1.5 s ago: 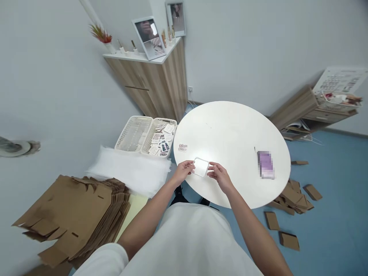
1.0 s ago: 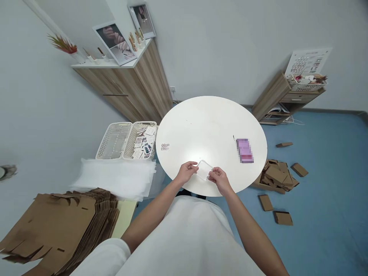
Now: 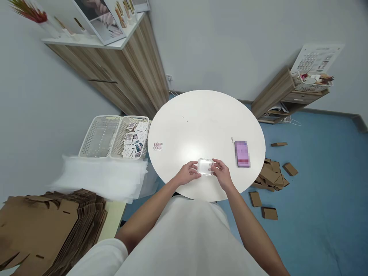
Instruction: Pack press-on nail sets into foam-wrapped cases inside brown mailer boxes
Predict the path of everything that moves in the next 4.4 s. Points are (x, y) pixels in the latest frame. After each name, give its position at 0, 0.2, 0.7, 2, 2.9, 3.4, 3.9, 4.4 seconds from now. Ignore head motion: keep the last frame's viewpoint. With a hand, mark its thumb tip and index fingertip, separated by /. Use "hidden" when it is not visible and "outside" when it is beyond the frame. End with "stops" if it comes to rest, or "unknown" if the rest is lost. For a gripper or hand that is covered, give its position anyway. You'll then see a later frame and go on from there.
clear plastic hinged case: (205, 166) (210, 168) (212, 170) (209, 171) (204, 169) (205, 165) (207, 162) (206, 162)
left hand: (201, 176)/(199, 163) (208, 183)/(203, 159) (212, 182)/(207, 163) (205, 180)/(203, 165) (201, 174)/(198, 167) stops
right hand: (213, 165)/(213, 160) (218, 166)/(216, 161) (217, 181)/(213, 167) (214, 163)/(211, 162) (210, 178)/(211, 168) (210, 176)/(211, 167) (212, 174)/(211, 167) (213, 174)/(211, 167)

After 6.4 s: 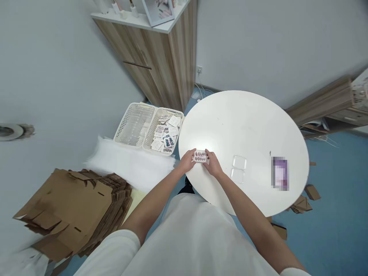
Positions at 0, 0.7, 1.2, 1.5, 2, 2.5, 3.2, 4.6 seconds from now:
clear plastic hinged case: (238, 172) (238, 172) (238, 172) (238, 172) (238, 170) (238, 179) (249, 186) (247, 183)
card of pink press-on nails: (200, 156) (238, 176) (237, 175) (237, 175) (238, 175) (238, 182) (248, 189) (247, 183)
left hand: (195, 162)/(197, 150) (232, 183)/(234, 170) (231, 181)/(233, 168) (231, 181)/(234, 168) (232, 180)/(231, 171) (232, 181)/(231, 176) (243, 189)/(238, 183) (240, 182)/(238, 177)
right hand: (204, 163)/(205, 149) (240, 185)/(243, 172) (240, 183)/(241, 171) (240, 183)/(241, 170) (243, 181)/(244, 170) (246, 183)/(243, 175) (259, 178)/(254, 176) (254, 186)/(251, 179)

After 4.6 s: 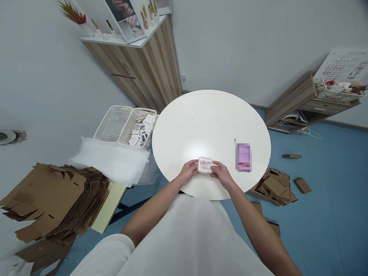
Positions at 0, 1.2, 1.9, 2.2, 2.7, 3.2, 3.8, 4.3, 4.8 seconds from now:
clear plastic hinged case: (205, 165) (208, 163) (200, 163) (183, 160) (158, 151) (155, 144) (157, 139) stops
card of pink press-on nails: (205, 165) (208, 163) (200, 163) (184, 160) (158, 151) (155, 144) (157, 139) stops
left hand: (199, 164)/(200, 162) (203, 167)/(203, 169) (195, 166)/(193, 159) (179, 165)/(177, 158) (153, 155)/(154, 151) (153, 151)/(151, 144) (158, 149)/(151, 142) (159, 149)/(152, 141) (129, 163)/(127, 160)
right hand: (212, 167)/(211, 163) (213, 166)/(213, 166) (205, 166)/(207, 157) (188, 164)/(190, 154) (161, 159)/(166, 147) (157, 149)/(162, 139) (160, 145)/(164, 135) (161, 144)/(165, 133) (131, 151)/(130, 145)

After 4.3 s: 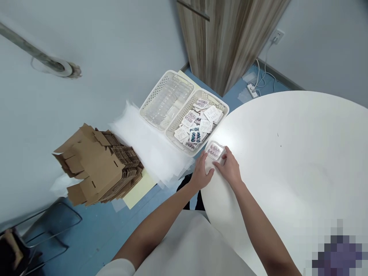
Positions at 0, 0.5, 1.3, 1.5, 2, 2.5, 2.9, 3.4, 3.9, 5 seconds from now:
white foam sheet: (151, 146) (151, 146) (151, 145) (146, 148) (143, 149) (144, 155) (138, 160) (152, 177) (160, 173) (270, 226)
left hand: (212, 170)/(207, 154) (172, 172)/(170, 163) (155, 165)/(155, 160) (152, 163)/(155, 161) (143, 164)/(147, 159) (138, 160)/(148, 163) (132, 168)/(147, 162) (142, 171)/(153, 167) (155, 174)/(158, 164) (251, 225)/(252, 202)
right hand: (216, 162)/(226, 147) (181, 165)/(181, 153) (161, 161)/(164, 157) (151, 165)/(157, 164) (154, 155)/(162, 146) (144, 155)/(149, 157) (132, 165)/(137, 154) (156, 173)/(159, 171) (155, 166)/(156, 157) (282, 271)/outside

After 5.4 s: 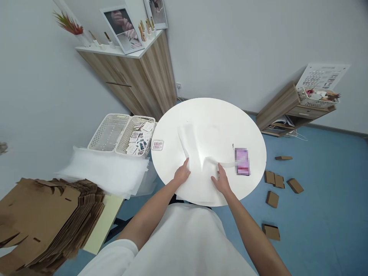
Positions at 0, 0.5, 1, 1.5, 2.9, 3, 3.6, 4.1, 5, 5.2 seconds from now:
clear plastic hinged case: (158, 145) (158, 145) (158, 145) (158, 145) (158, 145) (158, 145) (159, 146) (185, 158) (200, 176) (200, 176)
card of pink press-on nails: (158, 145) (158, 145) (158, 145) (158, 145) (158, 145) (158, 145) (159, 146) (185, 158) (200, 176) (200, 176)
white foam sheet: (204, 163) (202, 160) (197, 157) (200, 158) stops
left hand: (190, 172)/(187, 160) (188, 170)/(182, 157) (194, 187)/(190, 168) (194, 185)/(191, 165) (159, 157)/(153, 148) (158, 156)/(152, 147) (158, 158)/(155, 148) (180, 171)/(180, 159) (194, 189)/(197, 179) (191, 195)/(193, 185)
right hand: (213, 177)/(220, 164) (212, 164)/(216, 153) (206, 161)/(208, 148) (205, 186)/(208, 173) (172, 163)/(174, 157) (166, 160)/(169, 153) (159, 158)/(163, 148) (191, 169)/(191, 160) (204, 192)/(202, 186) (203, 194)/(202, 191)

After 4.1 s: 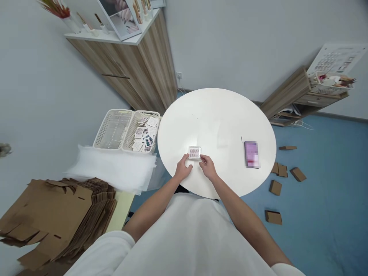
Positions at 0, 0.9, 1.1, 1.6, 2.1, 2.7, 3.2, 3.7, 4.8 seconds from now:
clear plastic hinged case: (194, 153) (210, 170) (210, 170) (210, 170) (210, 170) (208, 175) (207, 176) hidden hidden
card of pink press-on nails: (194, 153) (210, 170) (210, 170) (210, 170) (210, 170) hidden hidden hidden hidden
left hand: (190, 166)/(189, 154) (204, 183)/(206, 174) (202, 189)/(204, 180) (198, 182)/(199, 182) (195, 179)/(196, 179) (197, 172)/(202, 171) (202, 183)/(205, 174) (206, 180)/(205, 177) (200, 170)/(202, 163)
right hand: (201, 164)/(200, 155) (214, 186)/(212, 180) (213, 187)/(212, 185) (212, 187)/(211, 186) (220, 185)/(217, 186) (218, 180)/(214, 176) (211, 184)/(211, 178) (215, 181)/(215, 180) (216, 169)/(216, 163)

